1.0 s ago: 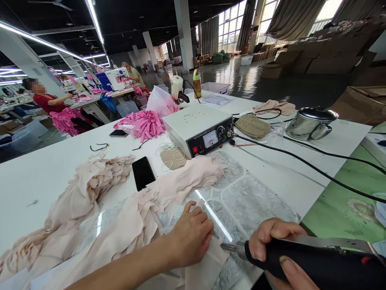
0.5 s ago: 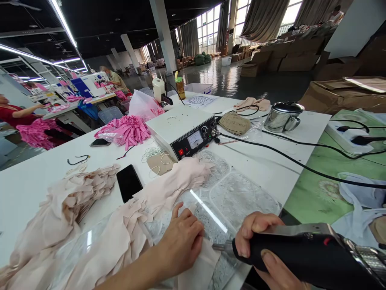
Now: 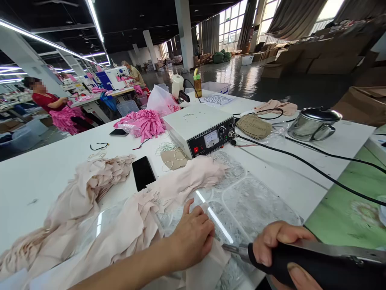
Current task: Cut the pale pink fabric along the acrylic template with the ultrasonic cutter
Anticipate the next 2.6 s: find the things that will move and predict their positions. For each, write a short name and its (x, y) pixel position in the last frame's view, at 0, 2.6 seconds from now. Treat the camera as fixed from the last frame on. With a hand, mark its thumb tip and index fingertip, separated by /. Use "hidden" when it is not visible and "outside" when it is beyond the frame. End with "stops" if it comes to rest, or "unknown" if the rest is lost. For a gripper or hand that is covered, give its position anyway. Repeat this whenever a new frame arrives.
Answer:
pale pink fabric piece: (205, 271) (209, 253)
left hand: (208, 234)/(207, 241) (218, 268)/(225, 266)

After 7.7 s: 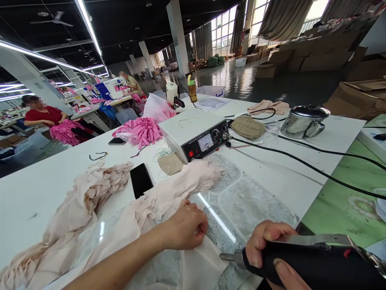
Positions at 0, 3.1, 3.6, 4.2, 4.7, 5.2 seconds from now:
black handheld ultrasonic cutter: (308, 263) hidden (307, 287) (283, 247) (284, 233) (282, 228)
pale pink fabric piece: (199, 268) outside outside outside outside outside
left hand: (196, 234)/(199, 236) (201, 264)/(202, 262) (198, 289)/(207, 278) (204, 276)/(208, 264) (205, 265)/(209, 251) (209, 258)/(208, 243)

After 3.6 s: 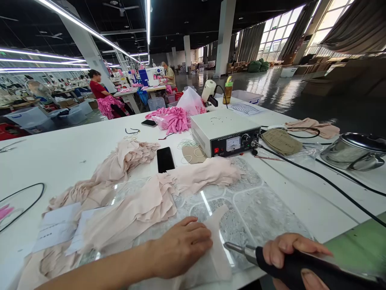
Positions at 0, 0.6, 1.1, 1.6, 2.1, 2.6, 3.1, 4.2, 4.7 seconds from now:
black handheld ultrasonic cutter: (317, 271) (299, 240) (302, 232) (302, 228) (302, 225) (296, 224) (276, 222) (286, 232) (285, 229)
pale pink fabric piece: (202, 267) (202, 264) (201, 256) (199, 254) (201, 253) (199, 251) (191, 262) (196, 262) (196, 259)
left hand: (204, 251)/(213, 247) (211, 245)/(215, 239) (212, 239)/(217, 230) (217, 234)/(218, 224) (218, 237)/(218, 232) (217, 241)/(217, 233) (216, 248)/(213, 239) (216, 243)/(213, 237) (216, 244)/(213, 236)
right hand: (306, 262)/(299, 252) (274, 225)/(274, 219) (274, 216)/(276, 209) (274, 213)/(275, 205) (275, 209)/(274, 202) (273, 209)/(273, 202) (270, 212)/(274, 204) (280, 225)/(276, 216) (278, 222)/(273, 215)

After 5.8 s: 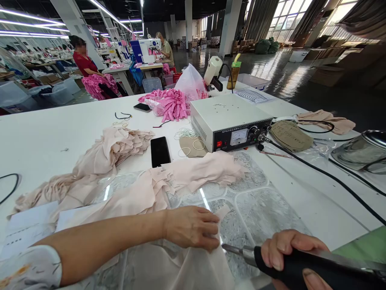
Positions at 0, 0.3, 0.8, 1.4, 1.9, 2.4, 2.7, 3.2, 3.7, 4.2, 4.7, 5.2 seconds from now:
black handheld ultrasonic cutter: (316, 267) (317, 269) (313, 262) (319, 244) (327, 248) (320, 253) (318, 252) (318, 253) (315, 255) (317, 259) (314, 261) (320, 270)

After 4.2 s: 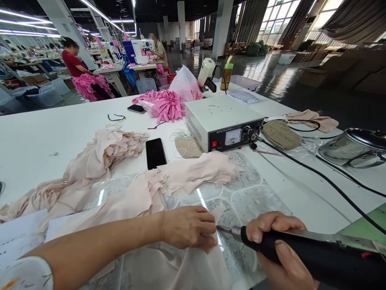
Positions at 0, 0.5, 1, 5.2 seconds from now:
black handheld ultrasonic cutter: (308, 252) (305, 254) (311, 263) hidden
left hand: (213, 251)/(213, 243) (213, 254)/(212, 243) (213, 253)/(213, 244) (189, 181)/(189, 174)
right hand: (280, 235)/(279, 232) (281, 241)/(279, 235) (291, 248)/(284, 242) unknown

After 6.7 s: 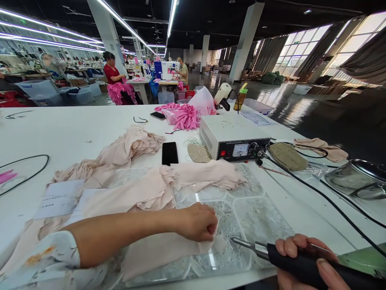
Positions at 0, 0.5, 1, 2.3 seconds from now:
black handheld ultrasonic cutter: (320, 270) (318, 284) outside (321, 280)
left hand: (208, 238)/(207, 237) (206, 228)/(216, 237) (210, 228)/(219, 230) (214, 221)/(221, 222)
right hand: (320, 261)/(315, 251) (313, 270)/(302, 261) (322, 276)/(315, 268) (317, 266)/(309, 255)

